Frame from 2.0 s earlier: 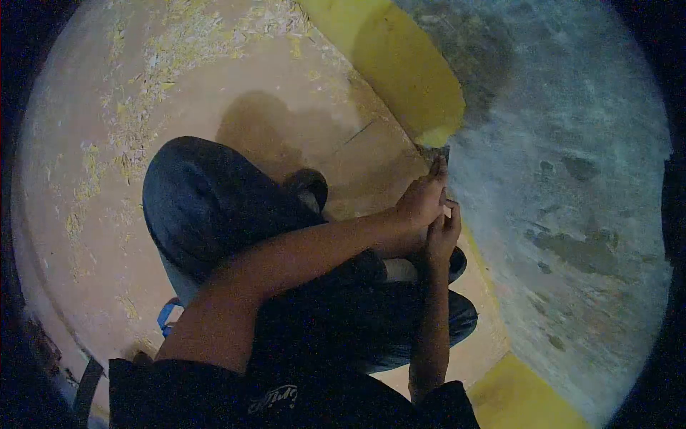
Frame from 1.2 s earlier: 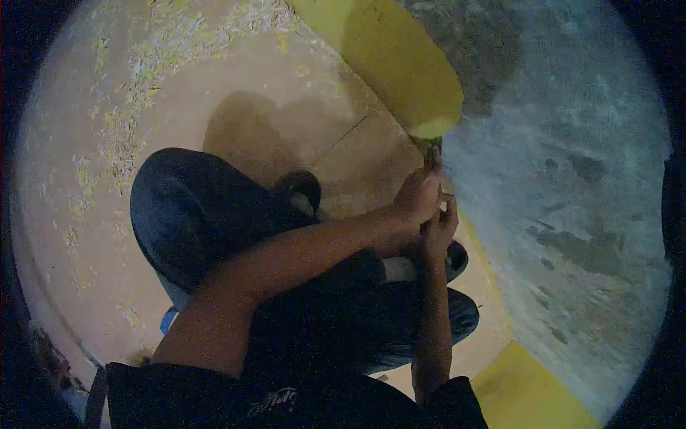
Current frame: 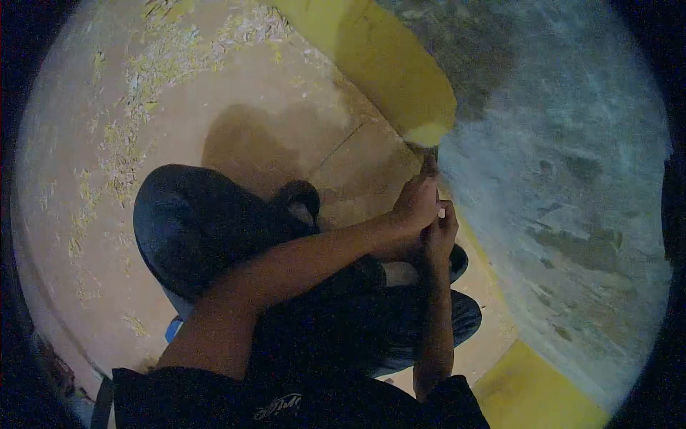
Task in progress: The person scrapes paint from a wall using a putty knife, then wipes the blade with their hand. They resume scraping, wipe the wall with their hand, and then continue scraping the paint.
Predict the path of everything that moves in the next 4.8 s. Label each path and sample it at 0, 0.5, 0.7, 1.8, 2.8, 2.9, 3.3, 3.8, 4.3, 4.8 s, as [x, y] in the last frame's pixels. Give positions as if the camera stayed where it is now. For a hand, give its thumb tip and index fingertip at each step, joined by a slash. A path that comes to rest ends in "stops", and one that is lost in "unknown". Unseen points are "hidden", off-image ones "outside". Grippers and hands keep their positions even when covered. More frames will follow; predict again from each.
left hand: [436, 194]/[435, 187] [440, 199]/[427, 159] [436, 200]/[433, 168] [434, 201]/[430, 183] [440, 199]/[428, 157] [437, 185]/[420, 142] [432, 187]/[433, 177] [432, 190]/[432, 184] [435, 196]/[430, 180] [434, 186]/[432, 173]

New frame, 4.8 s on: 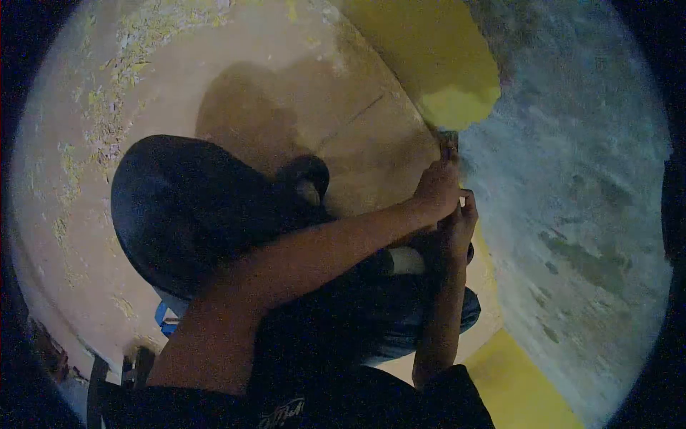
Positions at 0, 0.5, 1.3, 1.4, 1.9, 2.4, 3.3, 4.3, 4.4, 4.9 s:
putty knife with yellow handle: [452, 162] [445, 153] [447, 157] [449, 165] [452, 166] [445, 158] [451, 165] [464, 171] stops
left hand: [456, 175]/[454, 160] [448, 151]/[447, 137] [446, 172]/[444, 133] [447, 177]/[448, 138] [449, 182]/[447, 141] [451, 179]/[447, 137] [452, 180]/[454, 139] [461, 194]/[469, 148] [461, 191]/[468, 144] [458, 177]/[449, 147]
right hand: [452, 193]/[451, 189] [440, 183]/[438, 172] [438, 195]/[442, 188] [437, 196]/[441, 189] [440, 201]/[442, 196] [430, 202]/[436, 197] [434, 198]/[439, 187] [440, 202]/[449, 196] [442, 192]/[448, 185] [444, 200]/[446, 189]

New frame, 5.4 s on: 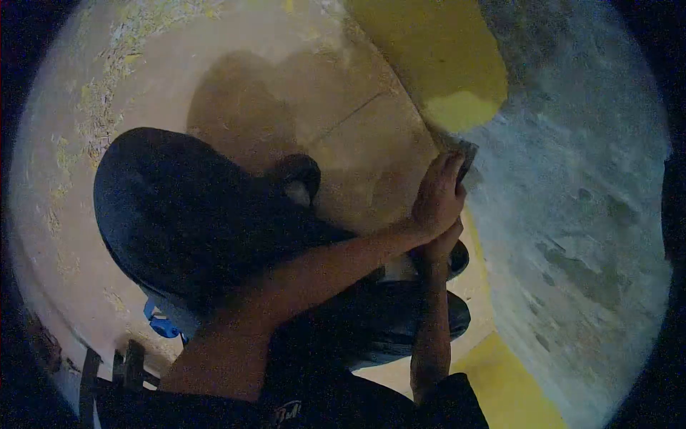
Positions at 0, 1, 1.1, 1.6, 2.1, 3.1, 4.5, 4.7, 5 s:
putty knife with yellow handle: [460, 176] [457, 173] [460, 176] [458, 173] [456, 173] [455, 175] [459, 165] [458, 164] [444, 161]
left hand: [459, 188]/[464, 153] [453, 185]/[455, 154] [460, 184]/[465, 153] [458, 182]/[467, 147] [456, 182]/[459, 151] [455, 178]/[456, 146] [465, 175]/[464, 148] [464, 169]/[466, 140] [456, 167]/[457, 142]
right hand: [440, 210]/[442, 203] [432, 210]/[437, 205] [439, 201]/[443, 194] [439, 202]/[444, 194] [433, 203]/[442, 197] [438, 200]/[442, 192] [448, 199]/[452, 189] [445, 193]/[449, 180] [428, 197]/[434, 187]

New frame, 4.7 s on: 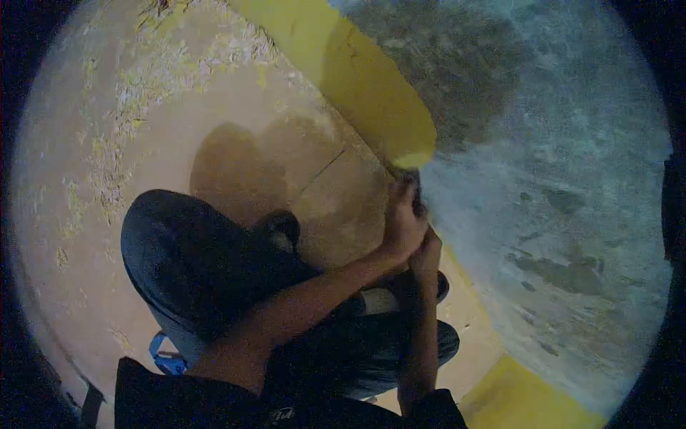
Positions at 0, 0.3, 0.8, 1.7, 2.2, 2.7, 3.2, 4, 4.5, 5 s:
putty knife with yellow handle: [416, 202] [407, 201] [407, 263] [413, 257] [435, 241] [465, 299] [489, 384] [462, 414] [426, 424] outside
left hand: [421, 205]/[418, 179] [415, 205]/[413, 183] [424, 235]/[435, 231] [455, 281]/[459, 267] [469, 275]/[472, 262] [496, 336]/[499, 320] [495, 391]/[491, 373] [462, 419]/[468, 406] outside/[425, 419] outside
right hand: [408, 229]/[413, 218] [399, 235]/[405, 226] [393, 283]/[397, 273] [387, 279]/[410, 272] [402, 280]/[424, 262] [453, 375]/[474, 336] [482, 411]/[507, 386] outside/[500, 407] unknown

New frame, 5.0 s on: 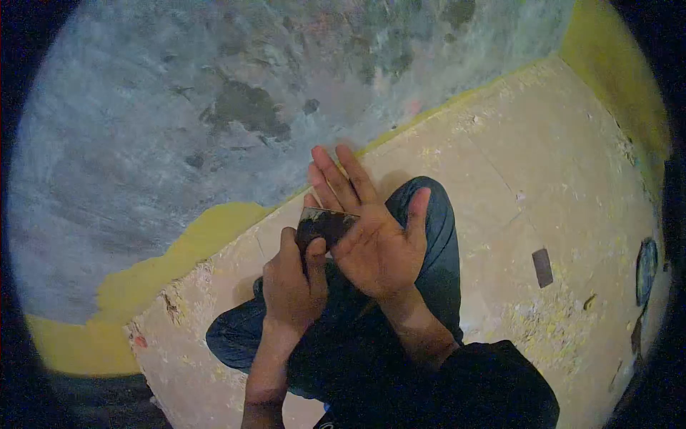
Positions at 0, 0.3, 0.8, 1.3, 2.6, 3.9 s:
putty knife with yellow handle: [316, 238] [369, 246] [381, 229] [395, 261] [217, 266] [277, 240]
left hand: [319, 238]/[304, 242] [377, 248]/[356, 248] [388, 231]/[368, 233] [401, 266]/[379, 269] [217, 281]/[211, 266] [266, 232]/[268, 233]

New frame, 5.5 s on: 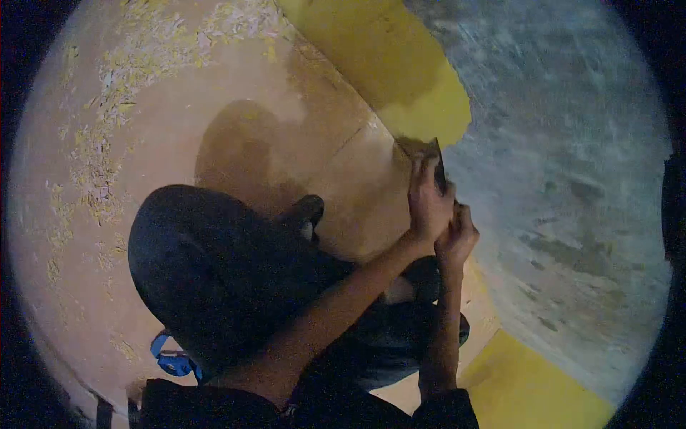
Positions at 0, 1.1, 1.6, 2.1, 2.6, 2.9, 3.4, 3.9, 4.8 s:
putty knife with yellow handle: [442, 180] [450, 201] [444, 199] [439, 188] [444, 203] [441, 211] [462, 262] [473, 329] [271, 410]
left hand: [450, 190]/[444, 167] [456, 198]/[449, 174] [449, 201]/[442, 181] [446, 194]/[439, 173] [449, 194]/[442, 170] [452, 198]/[453, 174] [483, 262]/[462, 255] [463, 346]/[459, 328] [258, 410]/[238, 388]
right hand: [445, 216]/[454, 213] [455, 226]/[454, 229] [451, 226]/[449, 229] [448, 217]/[445, 221] [476, 210]/[453, 211] [474, 211]/[445, 211] [503, 270]/[464, 251] [524, 311]/[514, 306] unknown

